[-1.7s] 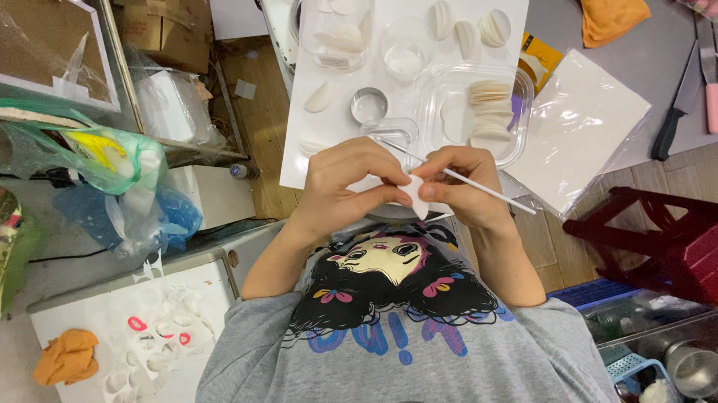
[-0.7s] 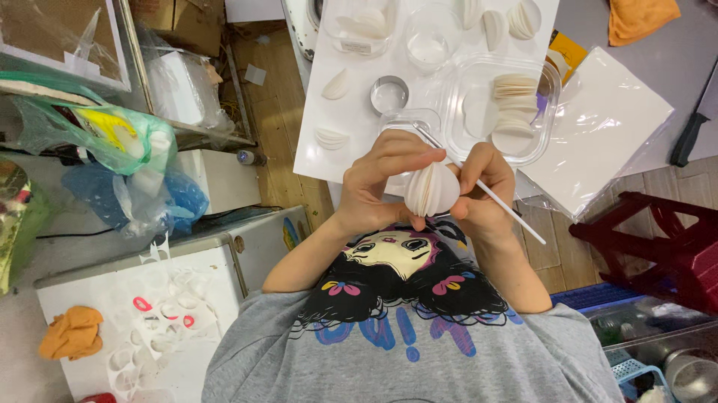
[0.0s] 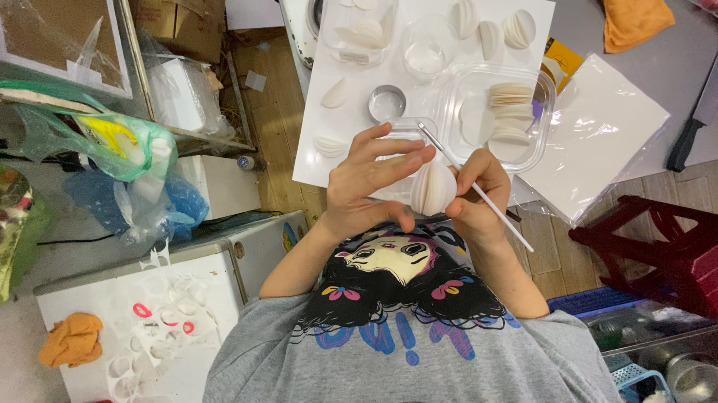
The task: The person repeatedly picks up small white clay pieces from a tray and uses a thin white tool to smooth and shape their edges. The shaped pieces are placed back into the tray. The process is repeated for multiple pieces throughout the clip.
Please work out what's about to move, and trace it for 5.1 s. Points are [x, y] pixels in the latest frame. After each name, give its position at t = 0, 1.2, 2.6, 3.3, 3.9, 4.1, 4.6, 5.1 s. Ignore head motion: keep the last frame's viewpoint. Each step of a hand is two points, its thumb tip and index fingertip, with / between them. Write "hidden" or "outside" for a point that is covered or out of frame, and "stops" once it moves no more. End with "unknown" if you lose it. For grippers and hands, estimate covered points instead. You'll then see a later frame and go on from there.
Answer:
thin white brush: [476, 187] [613, 186] [503, 109] [553, 114] [639, 180] [631, 179] [626, 173] [531, 174]
white layered petal piece: [433, 188] hidden hidden hidden hidden hidden hidden [440, 9]
white layered petal piece: hidden hidden hidden [496, 123] [590, 164] [581, 160] [567, 155] [484, 161]
right hand: [452, 205]/[464, 187] [626, 186]/[597, 162] [468, 128]/[485, 112] [505, 123]/[521, 109] [592, 161]/[613, 164] [585, 159]/[607, 161] [574, 154]/[595, 152] [488, 163]/[495, 149]

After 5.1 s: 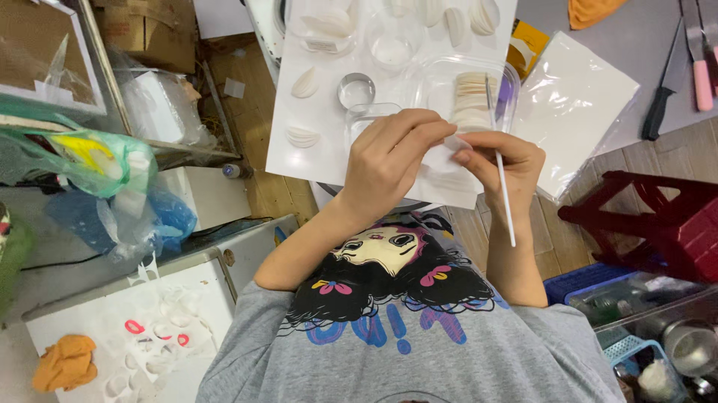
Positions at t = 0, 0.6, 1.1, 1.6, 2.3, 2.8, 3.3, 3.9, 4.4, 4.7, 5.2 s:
thin white brush: [500, 160] [471, 166] [506, 172] [510, 167] [495, 157] [475, 161] [471, 161] [463, 167] [469, 177] [477, 184] [457, 147]
white layered petal piece: [451, 151] [413, 158] [451, 154] [451, 154] [435, 154] [417, 152] [413, 154] [426, 171] [409, 183] [387, 184] [311, 185]
left hand: [433, 140]/[444, 124] [391, 134]/[386, 112] outside unknown
right hand: [458, 153]/[464, 138] [431, 158]/[439, 149] [466, 153]/[476, 149] [463, 148]/[477, 146] [442, 148]/[460, 148] [432, 157]/[440, 150] [437, 161]/[438, 151] [456, 184]/[443, 162] [424, 181]/[433, 162] [413, 210]/[429, 187] [404, 141]/[397, 137]

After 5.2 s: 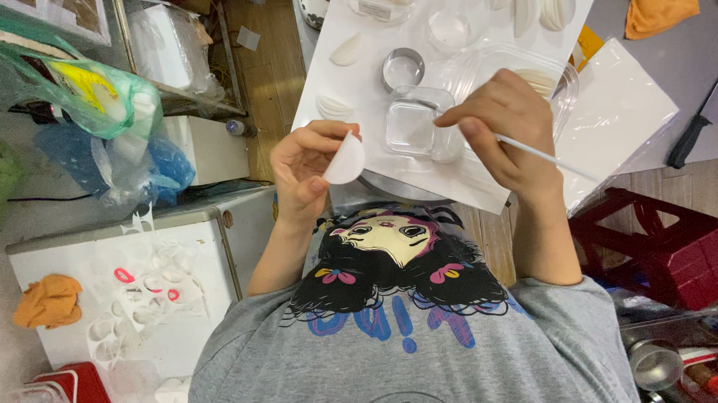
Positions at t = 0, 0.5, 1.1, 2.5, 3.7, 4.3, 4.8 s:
thin white brush: [510, 141] [521, 113] [539, 200] [503, 182] [502, 195] [504, 237] [498, 233]
white layered petal piece: [346, 160] [342, 166] [415, 193] [331, 145] [417, 200] [432, 197] [436, 198]
left hand: [327, 182]/[342, 146] [321, 183]/[341, 157] [382, 198]/[410, 180] [304, 157]/[327, 133] [390, 208]/[415, 181] [410, 210]/[425, 180] [414, 213]/[429, 180]
right hand: [454, 127]/[446, 121] [444, 123]/[471, 118] [501, 238]/[489, 191] [481, 170]/[473, 156] [450, 188]/[465, 175] [447, 219]/[449, 216] [446, 218]/[450, 214]

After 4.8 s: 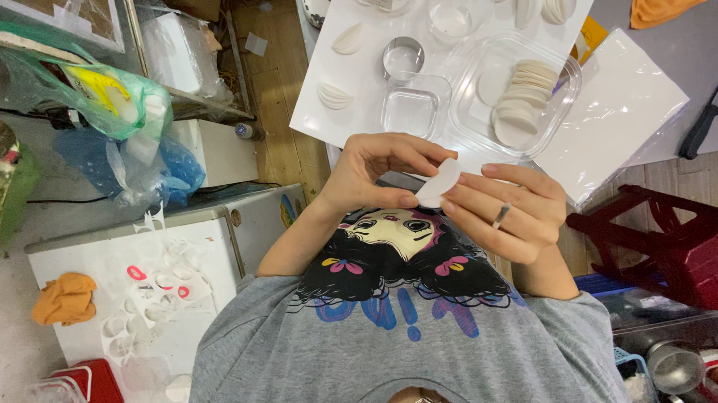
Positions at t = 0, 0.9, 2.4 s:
thin white brush: [500, 216] [488, 168] [496, 180]
white layered petal piece: [439, 184] [419, 153] [379, 145]
left hand: [417, 200]/[432, 167] [426, 161]/[421, 147] [366, 133]/[373, 122]
right hand: [449, 203]/[452, 199] [435, 160]/[444, 149] [481, 178]/[464, 155]

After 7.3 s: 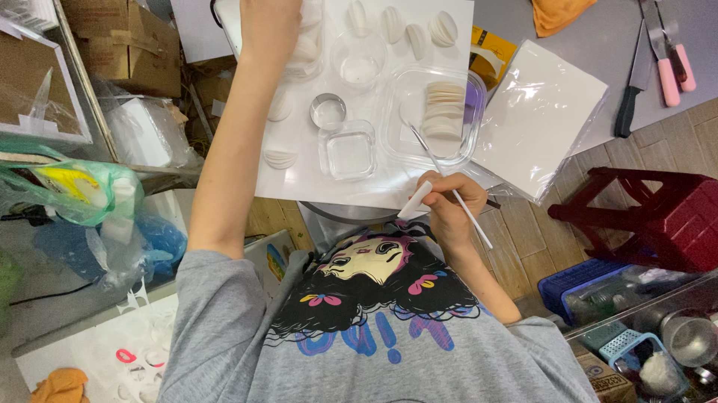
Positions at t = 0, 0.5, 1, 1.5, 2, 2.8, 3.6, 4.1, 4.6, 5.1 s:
thin white brush: [451, 185] [441, 190] [433, 190] [431, 184] [451, 182] [424, 173] [424, 168] [422, 165] [412, 177] [407, 170]
white layered petal piece: [415, 200] [405, 205] [397, 207] [393, 200] [411, 206] [384, 200] [374, 186] [375, 177] [367, 197] [364, 192]
white folded round piece: hidden hidden hidden [286, 48] [369, 137] [369, 181] hidden hidden hidden hidden
right hand: [428, 200]/[429, 193] [413, 199]/[418, 196] [405, 202]/[411, 196] [402, 196]/[409, 188] [424, 204]/[430, 190] [393, 196]/[404, 182] [382, 181]/[393, 172] [385, 179]/[394, 170] [371, 199]/[383, 187] [364, 210]/[377, 186]

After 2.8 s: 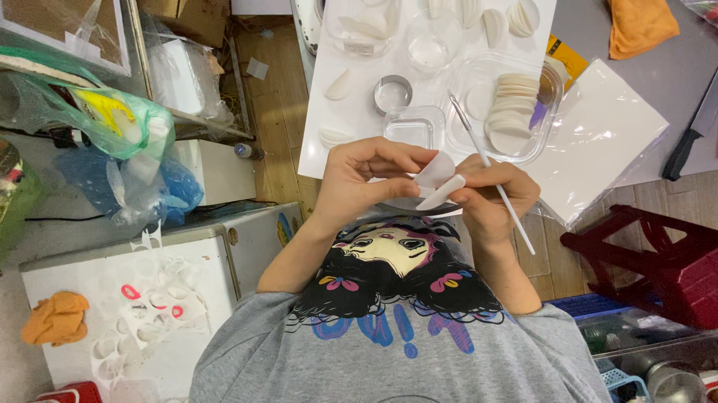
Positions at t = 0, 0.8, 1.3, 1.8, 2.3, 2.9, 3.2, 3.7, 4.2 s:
thin white brush: [491, 174] [492, 168] [491, 165] [484, 174] [478, 167] [467, 162] [465, 163] [484, 164] [478, 174]
white layered petal piece: [441, 193] [437, 176] [441, 167] [429, 186] [428, 181] [428, 182] [433, 184] [438, 179] [437, 201]
left hand: [413, 187]/[413, 170] [421, 190]/[422, 169] [433, 191]/[430, 166] [421, 181]/[419, 159] [428, 180]/[423, 167] [425, 183]/[426, 158] [429, 197]/[428, 160] [425, 200]/[430, 154] [434, 238]/[443, 165]
right hand: [453, 190]/[466, 179] [443, 173]/[457, 166] [446, 172]/[459, 164] [432, 189]/[449, 179] [422, 198]/[441, 176] [438, 180]/[447, 171] [443, 179]/[450, 172] [440, 179]/[458, 170] [460, 221]/[467, 190]

